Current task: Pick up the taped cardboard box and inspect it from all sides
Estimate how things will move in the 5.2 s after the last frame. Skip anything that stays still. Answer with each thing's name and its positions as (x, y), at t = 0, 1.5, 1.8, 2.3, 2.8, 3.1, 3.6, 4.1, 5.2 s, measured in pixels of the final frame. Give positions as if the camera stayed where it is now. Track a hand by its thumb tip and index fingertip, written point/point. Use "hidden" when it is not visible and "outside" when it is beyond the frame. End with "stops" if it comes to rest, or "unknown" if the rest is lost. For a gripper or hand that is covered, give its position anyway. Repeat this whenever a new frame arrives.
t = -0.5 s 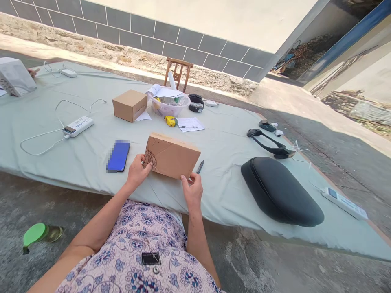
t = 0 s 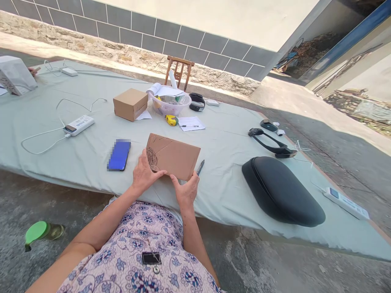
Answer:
taped cardboard box with scribbles: (172, 157) (169, 157) (169, 157) (168, 156) (171, 156) (164, 152) (160, 146) (170, 147) (170, 148)
left hand: (164, 171)/(144, 148) (161, 166)/(147, 156) (158, 166)/(147, 154) (146, 169)/(144, 164) (152, 165)/(147, 161) (145, 161)/(144, 151) (149, 157)/(157, 147) (162, 158)/(170, 147) (161, 150)/(164, 147)
right hand: (172, 174)/(190, 169) (175, 170)/(189, 169) (177, 171)/(189, 168) (178, 178)/(181, 181) (186, 173)/(188, 181) (177, 177)/(178, 180) (166, 178)/(163, 184) (172, 161)/(190, 147) (176, 166)/(177, 160)

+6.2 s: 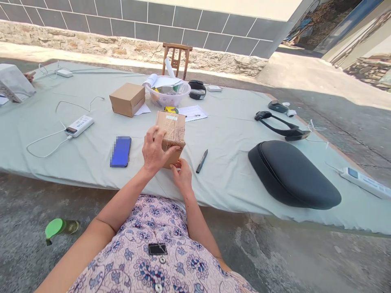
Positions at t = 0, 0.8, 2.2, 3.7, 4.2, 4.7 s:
smartphone with blue screen: (121, 151) (121, 151) (121, 151) (122, 151) (135, 157) (133, 154)
left hand: (177, 145)/(165, 132) (173, 142)/(165, 127) (170, 142)/(167, 124) (120, 148)/(117, 151) (128, 151)/(130, 154) (125, 148)/(127, 148)
right hand: (172, 164)/(174, 160) (195, 154)/(196, 151) (199, 156)/(195, 153) (190, 158)/(195, 154) (196, 157)/(201, 152) (204, 158)/(208, 154)

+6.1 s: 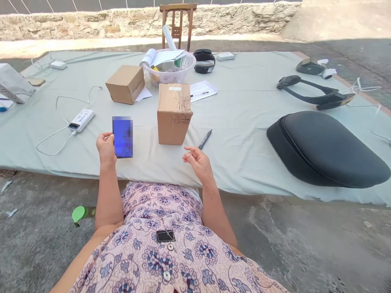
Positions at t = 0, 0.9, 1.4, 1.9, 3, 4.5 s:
taped cardboard box with scribbles: (174, 114) (177, 113) (181, 108) (183, 110) (180, 113) (177, 109)
smartphone with blue screen: (123, 137) (118, 147) (118, 147) (118, 147) (122, 143) (114, 147)
left hand: (114, 136)/(112, 135) (180, 129)/(175, 106) (184, 124)/(189, 111) (180, 133)/(189, 122) (130, 150)/(112, 138) (191, 126)/(189, 105)
right hand: (185, 153)/(184, 149) (180, 151)/(189, 137) (178, 155)/(185, 139) unknown

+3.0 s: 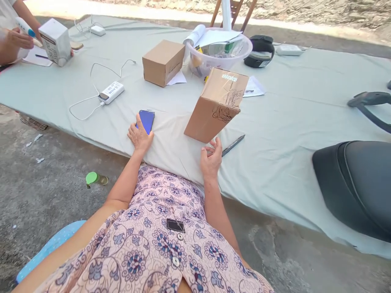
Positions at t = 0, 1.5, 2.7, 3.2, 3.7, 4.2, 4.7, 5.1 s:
taped cardboard box with scribbles: (216, 105) (214, 100) (196, 125) (199, 134) (196, 144) (195, 134) (195, 128) (196, 120)
smartphone with blue screen: (145, 123) (138, 126) stops
left hand: (151, 133)/(137, 116) (229, 123)/(235, 98) (174, 123)/(165, 105) (192, 146)/(181, 110) (186, 145)/(178, 117) (186, 137)/(174, 126) (187, 134)/(179, 125) (184, 139)/(191, 125)
right hand: (203, 149)/(216, 137) (204, 147)/(214, 136) (211, 147)/(232, 132) (214, 146)/(238, 130) (211, 149)/(229, 143) (209, 146)/(220, 148) (208, 147)/(212, 145) (186, 153)/(190, 136)

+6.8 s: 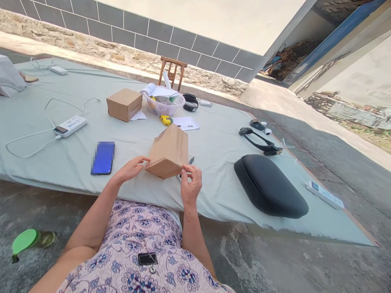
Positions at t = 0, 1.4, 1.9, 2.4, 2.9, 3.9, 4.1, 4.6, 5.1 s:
taped cardboard box with scribbles: (168, 152) (166, 158) (160, 151) (160, 157) (159, 155) (165, 154) stops
left hand: (143, 166)/(150, 161) (146, 157)/(150, 152) (161, 172)/(148, 153) (153, 174)/(151, 156) (139, 160)/(143, 148) (148, 160)/(140, 147) (154, 163)/(139, 145) (160, 167)/(140, 145) (151, 163)/(139, 146)
right hand: (184, 170)/(181, 166) (175, 171)/(178, 163) (160, 177)/(161, 167) (166, 173)/(175, 160) (176, 169)/(181, 162) (178, 170)/(185, 168) (178, 170)/(186, 169) (170, 169)/(190, 161) (182, 170)/(186, 164)

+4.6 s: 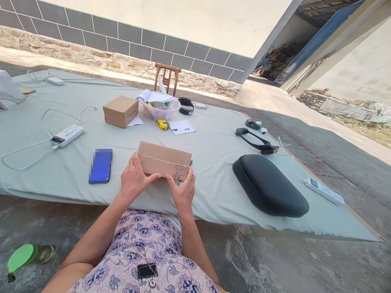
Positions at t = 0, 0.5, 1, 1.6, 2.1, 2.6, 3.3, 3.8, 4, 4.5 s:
taped cardboard box with scribbles: (164, 161) (162, 161) (158, 170) (156, 166) (159, 158) (159, 158) (155, 155) (155, 158) (155, 158) (158, 156)
left hand: (158, 173)/(136, 151) (148, 169)/(136, 152) (139, 161)/(135, 161) (150, 168)/(131, 148) (156, 175)/(152, 159) (153, 173)/(153, 159) (140, 165)/(143, 154) (146, 164)/(145, 153) (146, 163)/(147, 153) (140, 163)/(139, 157)
right hand: (168, 174)/(188, 165) (179, 174)/(184, 168) (182, 175)/(184, 180) (168, 178)/(175, 175) (157, 184)/(155, 184) (169, 175)/(174, 167) (172, 177)/(171, 171) (168, 174)/(166, 168) (168, 174)/(167, 167) (170, 177)/(171, 169)

